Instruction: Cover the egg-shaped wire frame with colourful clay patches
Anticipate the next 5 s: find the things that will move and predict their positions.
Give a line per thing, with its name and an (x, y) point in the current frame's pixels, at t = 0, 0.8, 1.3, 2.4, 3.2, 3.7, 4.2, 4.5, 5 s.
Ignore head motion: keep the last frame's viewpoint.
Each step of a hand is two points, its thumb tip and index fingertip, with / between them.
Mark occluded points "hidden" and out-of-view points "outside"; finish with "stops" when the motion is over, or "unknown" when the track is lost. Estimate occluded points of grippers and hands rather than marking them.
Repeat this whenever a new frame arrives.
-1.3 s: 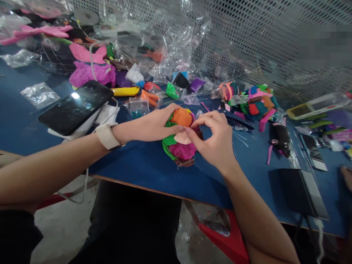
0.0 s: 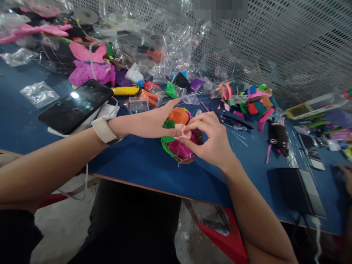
peach clay in a clear plastic bag: hidden hidden hidden (207, 116) (207, 120) (206, 124) (208, 122) (208, 124) (207, 126)
left hand: (182, 134)/(185, 104) (180, 133)/(186, 105) (176, 133)/(186, 103) (179, 113)/(183, 95) (191, 131)/(201, 113) (193, 132)/(183, 129) (193, 136)/(201, 116) (193, 142)/(207, 114) (193, 141)/(200, 120)
right hand: (176, 137)/(184, 134) (188, 134)/(188, 135) (191, 133)/(191, 136) (203, 119)/(201, 114) (201, 123)/(197, 101) (203, 125)/(200, 115) (209, 118)/(203, 114) (210, 117)/(202, 120) (209, 121)/(206, 118)

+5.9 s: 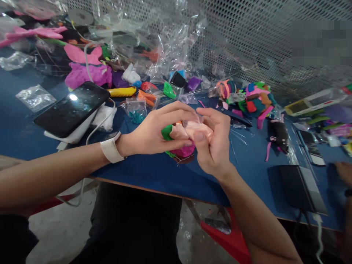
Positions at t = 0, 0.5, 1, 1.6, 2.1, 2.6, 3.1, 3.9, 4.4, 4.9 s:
peach clay in a clear plastic bag: (197, 129) (191, 121) (197, 122) (196, 121) (205, 120) (193, 124) (190, 126) (227, 99) (215, 100) (199, 105)
small oval piece of peach clay: hidden hidden hidden hidden hidden hidden hidden (173, 98) (165, 100) (172, 92)
left hand: (192, 143)/(199, 125) (196, 141)/(183, 117) (195, 141)/(194, 115) (190, 141)/(189, 114) (191, 162)/(209, 118) (194, 141)/(199, 125) (196, 139)/(191, 130) (180, 102)/(175, 105) (173, 93)/(178, 94) (182, 103)/(184, 97)
right hand: (192, 137)/(195, 111) (190, 135)/(193, 113) (196, 135)/(201, 119) (191, 134)/(196, 120) (200, 132)/(201, 115) (188, 143)/(192, 132) (187, 136)/(191, 133) (236, 99)/(228, 109) (220, 103)/(214, 96) (207, 111)/(214, 97)

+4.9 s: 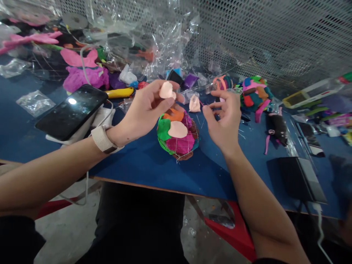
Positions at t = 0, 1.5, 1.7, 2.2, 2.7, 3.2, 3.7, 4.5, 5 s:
small oval piece of peach clay: (167, 91) (182, 131) (182, 128) (186, 134) (181, 132) (182, 123) (179, 125) (187, 122) (184, 123)
left hand: (177, 101)/(180, 95) (187, 137)/(173, 136) (184, 130)/(175, 136) (181, 141)/(193, 134) (187, 140)/(189, 126) (184, 126)/(180, 123) (184, 128)/(180, 126) (183, 126)/(181, 120) (183, 125)/(181, 123)
right hand: (204, 108)/(210, 94) (183, 129)/(179, 125) (185, 129)/(181, 122) (184, 131)/(186, 131) (184, 128)/(184, 134) (183, 126)/(180, 118) (179, 127)/(177, 123) (187, 122)/(191, 110) (185, 123)/(192, 108)

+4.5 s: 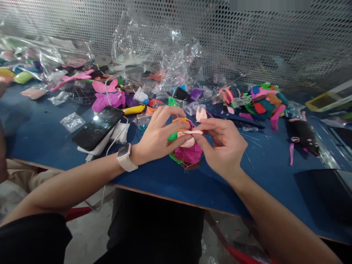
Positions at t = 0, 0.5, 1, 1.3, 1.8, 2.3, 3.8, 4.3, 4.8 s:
flat peach clay patch: (186, 142) (186, 142) (186, 142) (186, 142) (186, 142) hidden (194, 152) (192, 153) (191, 153)
small oval piece of peach clay: (192, 133) (189, 134) (190, 131) (190, 134) (196, 122) (199, 124) (203, 124) (195, 128) (192, 128)
left hand: (189, 137)/(187, 131) (189, 136)/(187, 134) (191, 135)/(189, 131) (192, 138)/(186, 136) (176, 120)/(163, 131) unknown
right hand: (192, 133)/(195, 122) (189, 135)/(195, 120) (191, 132)/(194, 128) (195, 131)/(194, 129) (201, 120)/(201, 117) (205, 124)/(205, 122) (208, 123)/(208, 122) (202, 128)/(194, 124) (196, 131)/(185, 125)

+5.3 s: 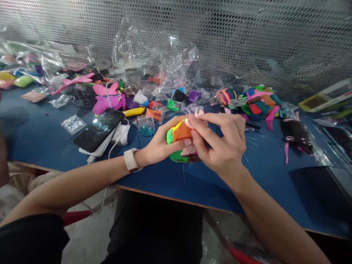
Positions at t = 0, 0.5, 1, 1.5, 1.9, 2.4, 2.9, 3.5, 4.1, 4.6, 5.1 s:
egg-shaped wire frame with colourful clay patches: (185, 141) (185, 141) (185, 141) (186, 143) (187, 144) (188, 143) (190, 148) (190, 149) (190, 150) (192, 157) (191, 151)
flat peach clay patch: (189, 150) (190, 149) (190, 149) (191, 151) (190, 152) (190, 151) (192, 155) (191, 156) (192, 157) (192, 163) (192, 157)
small oval piece of peach clay: (190, 122) (191, 124) (195, 124) (195, 126) (193, 128) (192, 123) (194, 126) (194, 127) (192, 125) (191, 128) (196, 128)
left hand: (193, 145)/(195, 121) (191, 145)/(194, 121) (190, 143)/(192, 121) (190, 145)/(192, 124) (190, 145)/(192, 125) (191, 137)/(190, 127) (196, 142)/(191, 133) (196, 145)/(191, 135) (200, 145)/(197, 135) (203, 151)/(200, 143) (198, 142)/(197, 135)
right hand: (194, 130)/(186, 117) (195, 129)/(191, 120) (198, 130)/(198, 116) (200, 128)/(193, 123) (200, 125)/(193, 123) (198, 124)/(195, 120) (190, 126)/(197, 124) (187, 126)/(196, 129) (186, 122)/(195, 129) (186, 127)/(188, 133) (194, 130)/(191, 126)

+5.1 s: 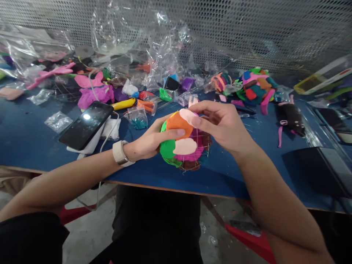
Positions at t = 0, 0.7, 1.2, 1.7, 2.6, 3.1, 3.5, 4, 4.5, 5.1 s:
egg-shaped wire frame with colourful clay patches: (185, 141) (184, 138) (181, 137) (182, 137) (178, 148) stops
flat peach clay patch: (185, 147) (184, 143) (182, 142) (182, 140) (178, 144) stops
small oval piece of peach clay: (189, 117) (187, 114) (185, 113) (184, 112) (182, 124) stops
orange clay in a clear plastic bag: (145, 106) (145, 106) (145, 106) (145, 106) (145, 106) (160, 104) (163, 109) (165, 124) (165, 133) (160, 137)
left hand: (191, 131)/(190, 124) (187, 127)/(185, 121) (187, 125)/(186, 119) (185, 122)/(184, 120) (152, 109)/(154, 101) (164, 107)/(165, 100) (173, 113)/(173, 104) (162, 106)/(175, 113) (168, 113)/(185, 125) (173, 111)/(186, 125)
right hand: (186, 118)/(184, 115) (191, 113)/(189, 114) (187, 112)/(192, 116) (190, 112)/(189, 110) (212, 98)/(193, 112) (194, 110)/(186, 108) (185, 133)/(176, 113) (177, 146)/(167, 128) (173, 156)/(165, 132) (173, 139)/(164, 140)

